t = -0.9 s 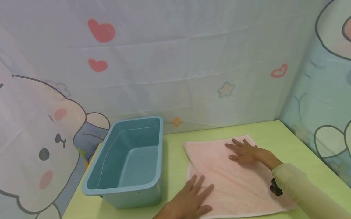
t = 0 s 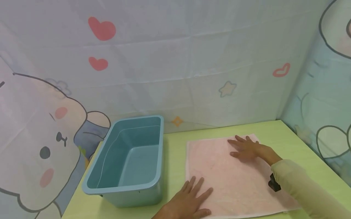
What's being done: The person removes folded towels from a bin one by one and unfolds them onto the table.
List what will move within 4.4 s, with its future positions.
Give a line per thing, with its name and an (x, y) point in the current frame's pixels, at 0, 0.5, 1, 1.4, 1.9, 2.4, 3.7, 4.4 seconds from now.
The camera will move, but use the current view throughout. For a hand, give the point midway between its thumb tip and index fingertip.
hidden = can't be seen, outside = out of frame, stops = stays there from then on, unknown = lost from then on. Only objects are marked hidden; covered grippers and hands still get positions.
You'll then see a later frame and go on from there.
left hand: (208, 194) (208, 195) (206, 184) (208, 174) (212, 159) (210, 155) (215, 166) (206, 184)
right hand: (224, 145) (193, 150) unknown

